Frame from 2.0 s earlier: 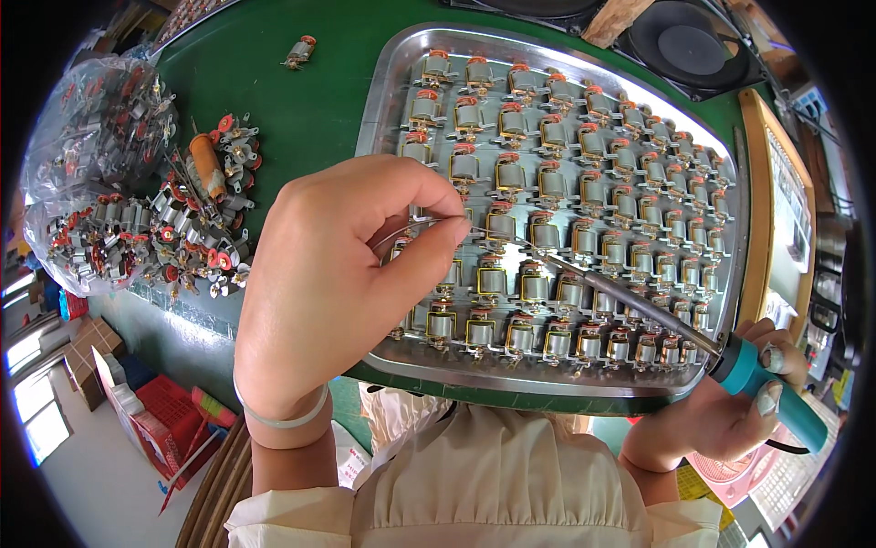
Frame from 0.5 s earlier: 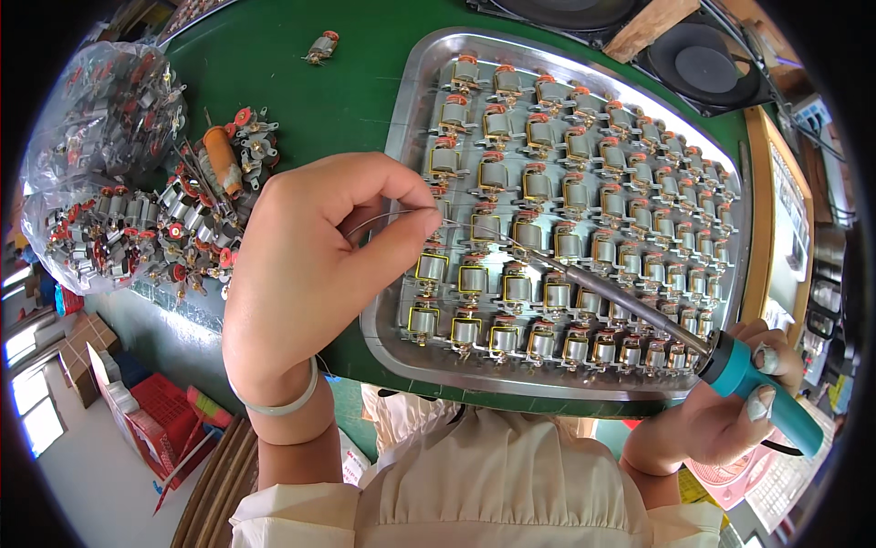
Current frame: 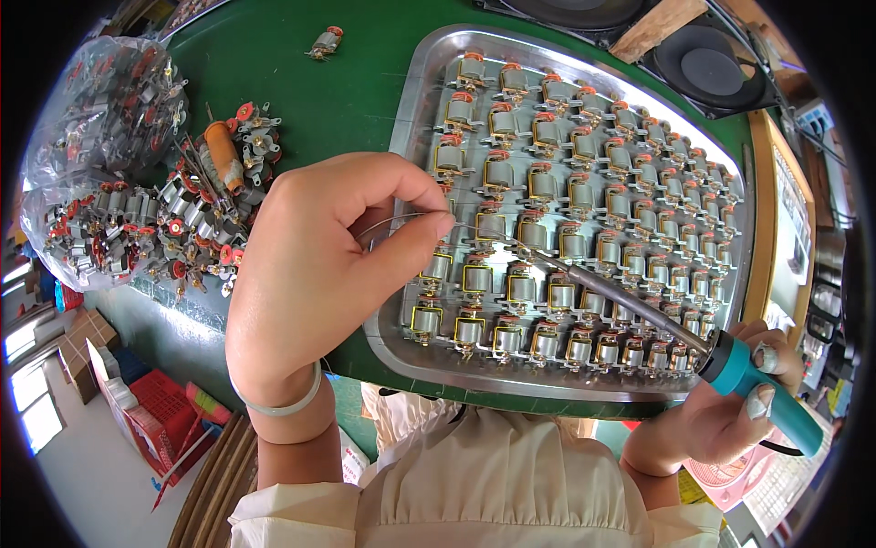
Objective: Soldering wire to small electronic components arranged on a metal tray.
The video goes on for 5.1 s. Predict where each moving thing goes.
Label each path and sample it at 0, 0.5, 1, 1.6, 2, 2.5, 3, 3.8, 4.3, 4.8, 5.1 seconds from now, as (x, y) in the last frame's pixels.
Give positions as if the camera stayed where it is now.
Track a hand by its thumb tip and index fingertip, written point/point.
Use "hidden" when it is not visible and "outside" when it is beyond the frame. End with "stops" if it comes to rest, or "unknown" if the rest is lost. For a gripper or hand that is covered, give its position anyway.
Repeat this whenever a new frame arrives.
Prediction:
teal-handled soldering iron: (684, 336) (690, 340) (665, 330) (661, 328) (661, 327) (667, 333) (630, 319) (627, 315) (626, 316) (626, 316) (657, 316)
thin silver solder wire: (449, 216) (413, 205) (399, 207) (404, 212) (402, 211) (373, 205) (355, 201) (352, 203) (354, 202) (353, 201) (335, 153)
left hand: (434, 225)/(426, 216) (394, 213)/(385, 205) (385, 215)/(375, 208) (391, 218)/(382, 210) (388, 217)/(382, 209) (358, 209)/(349, 201) (331, 207)/(327, 203) (332, 208)/(323, 201) (330, 209)/(321, 205) (333, 206)/(324, 203) (306, 163)/(299, 164)
right hand: (770, 395)/(761, 350) (781, 420)/(777, 367) (759, 396)/(750, 343) (757, 397)/(749, 343) (757, 394)/(747, 340) (756, 409)/(758, 352) (724, 406)/(732, 337) (720, 400)/(728, 334) (719, 405)/(729, 333) (720, 400)/(729, 330) (752, 418)/(758, 345)

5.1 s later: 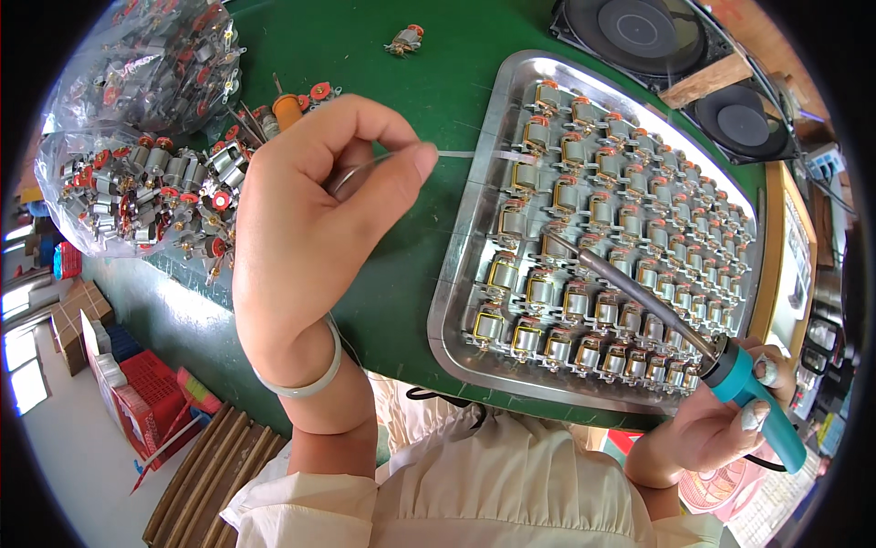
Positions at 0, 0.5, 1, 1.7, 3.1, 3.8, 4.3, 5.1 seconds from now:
teal-handled soldering iron: (691, 334) (744, 370) (780, 385) (771, 392) (766, 393) (781, 381) (768, 387) (760, 387)
thin silver solder wire: (437, 152) (489, 189) (702, 401) (589, 391) (570, 422) (741, 345) (753, 261) (736, 277)
left hand: (404, 156)/(396, 155) (441, 187)/(448, 221) (701, 405)/(691, 400) (580, 401)/(583, 390) (558, 431)/(562, 418) (733, 351)/(729, 343) (749, 251)/(750, 253) (728, 272)/(732, 270)
right hand: (764, 416)/(767, 361) (781, 434)/(783, 395) (790, 450)/(795, 425) (781, 454)/(786, 430) (777, 453)/(780, 433) (790, 438)/(794, 418) (793, 424)/(794, 406) (790, 418)/(790, 404)

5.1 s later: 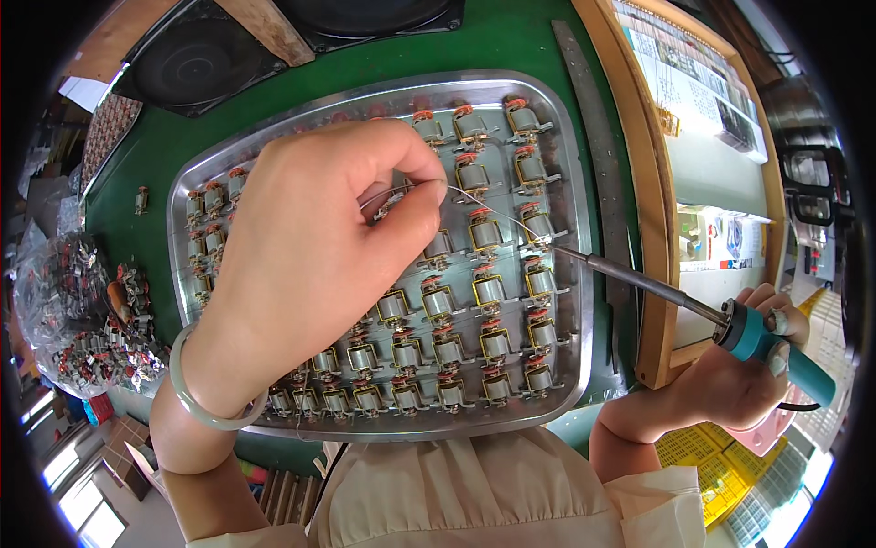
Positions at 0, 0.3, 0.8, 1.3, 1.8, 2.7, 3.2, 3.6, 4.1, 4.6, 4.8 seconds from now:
teal-handled soldering iron: (701, 310) (699, 307) (699, 306) (710, 307) (674, 315) (669, 312) (674, 311) (673, 308) (672, 332) (641, 314) (638, 312)
thin silver solder wire: (449, 186) (451, 187) (455, 188) (432, 180) (384, 207) (378, 210) (381, 210) (388, 213) (332, 220) (335, 231) (337, 234)
right hand: (781, 350)/(776, 321) (775, 356)/(772, 318) (775, 362)/(775, 312) (781, 370)/(783, 321) (759, 372)/(755, 326) (760, 373)/(753, 323) (768, 357)/(763, 314) (765, 353)/(760, 311) (766, 411)/(765, 346) (750, 363)/(741, 314) (740, 378)/(734, 321)

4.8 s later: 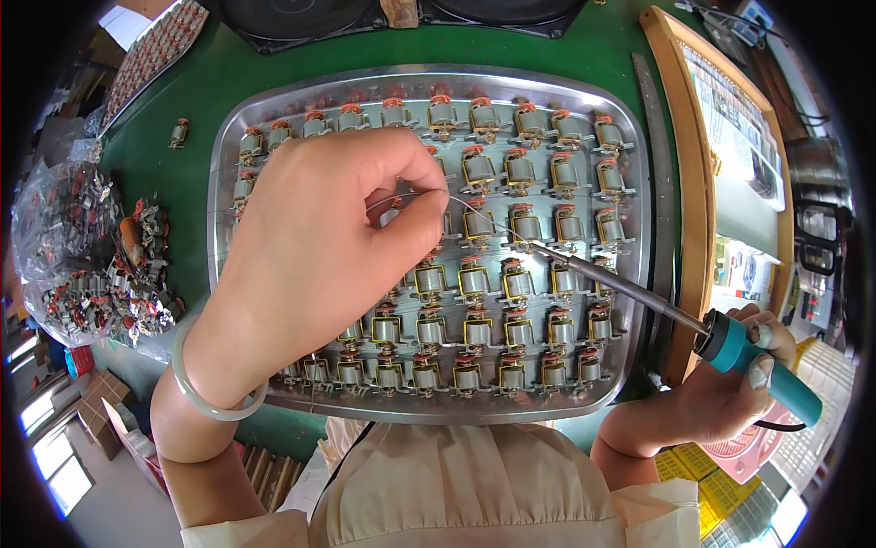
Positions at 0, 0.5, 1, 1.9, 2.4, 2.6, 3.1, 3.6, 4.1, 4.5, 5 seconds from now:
teal-handled soldering iron: (684, 316) (688, 318) (676, 331) (668, 310) (691, 312) (697, 308) (697, 310) (628, 325) (630, 312) (642, 317) (594, 311)
thin silver solder wire: (449, 196) (439, 190) (422, 190) (391, 190) (423, 196) (455, 205) (431, 197) (344, 202) (353, 202) (321, 197) (304, 206)
right hand: (761, 375)/(757, 331) (772, 364)/(767, 328) (762, 386)/(758, 341) (761, 368)/(753, 320) (772, 376)/(767, 326) (779, 371)/(776, 325) (779, 371)/(773, 328) (734, 391)/(730, 336) (737, 369)/(730, 314) (753, 379)/(745, 322) (717, 383)/(706, 320)

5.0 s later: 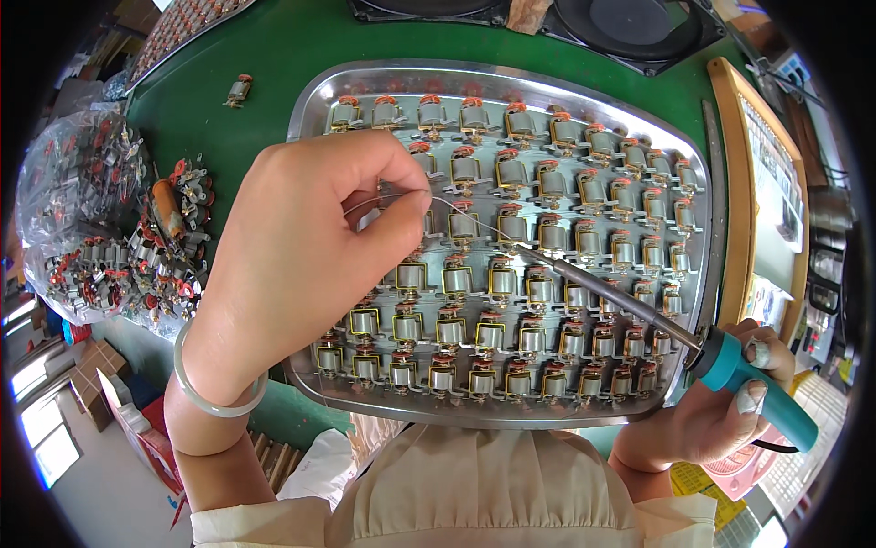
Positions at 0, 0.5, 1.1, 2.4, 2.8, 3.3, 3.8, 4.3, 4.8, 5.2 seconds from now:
teal-handled soldering iron: (676, 332) (678, 332) (642, 330) (617, 331) (608, 326) (606, 325) (622, 331) (613, 322) (614, 326) (624, 337)
thin silver solder wire: (433, 197) (432, 196) (381, 203) (332, 206) (336, 208) (337, 214) (333, 209) (342, 211) (348, 216) (305, 203)
left hand: (411, 203)/(406, 199) (410, 207)/(409, 198) (362, 210)/(361, 206) (313, 215)/(311, 207) (319, 216)/(317, 213) (325, 221)/(320, 217) (315, 217)/(310, 214) (327, 218)/(321, 215) (331, 223)/(325, 219) (286, 218)/(281, 211)
right hand: (764, 392)/(754, 345) (764, 388)/(758, 343) (731, 406)/(734, 347) (719, 427)/(725, 352) (710, 418)/(714, 344) (707, 418)/(716, 343) (729, 419)/(729, 352) (715, 405)/(718, 341) (716, 409)/(718, 345) (732, 445)/(734, 360)

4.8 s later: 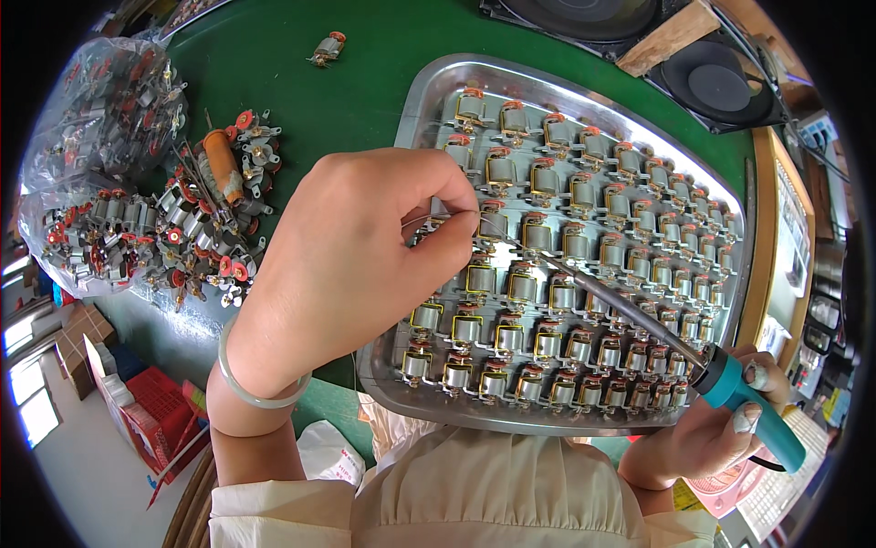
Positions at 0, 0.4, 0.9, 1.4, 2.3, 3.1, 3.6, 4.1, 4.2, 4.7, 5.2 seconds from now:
teal-handled soldering iron: (683, 348) (690, 357) (659, 342) (664, 342) (621, 326) (627, 329) (690, 348) (747, 343) (755, 344) (779, 354) (764, 357)
thin silver solder wire: (479, 216) (431, 192) (422, 204) (416, 196) (373, 189) (371, 187) (314, 122) (405, 242) (623, 348) (759, 231) (722, 228)
left hand: (456, 220)/(452, 215) (402, 204)/(398, 195) (401, 206)/(397, 198) (390, 205)/(389, 196) (347, 199)/(344, 190) (350, 194)/(347, 187) (273, 111)/(283, 140) (372, 199)/(306, 235) (672, 345)/(532, 334) (748, 228)/(752, 231) (711, 226)/(716, 230)
right hand: (757, 412)/(754, 368) (767, 437)/(764, 379) (739, 423)/(742, 361) (742, 424)/(747, 363) (704, 427)/(721, 354) (711, 432)/(728, 355) (759, 451)/(769, 376) (786, 427)/(787, 379) (787, 425)/(790, 382) (799, 412)/(801, 395) (793, 403)/(794, 380)

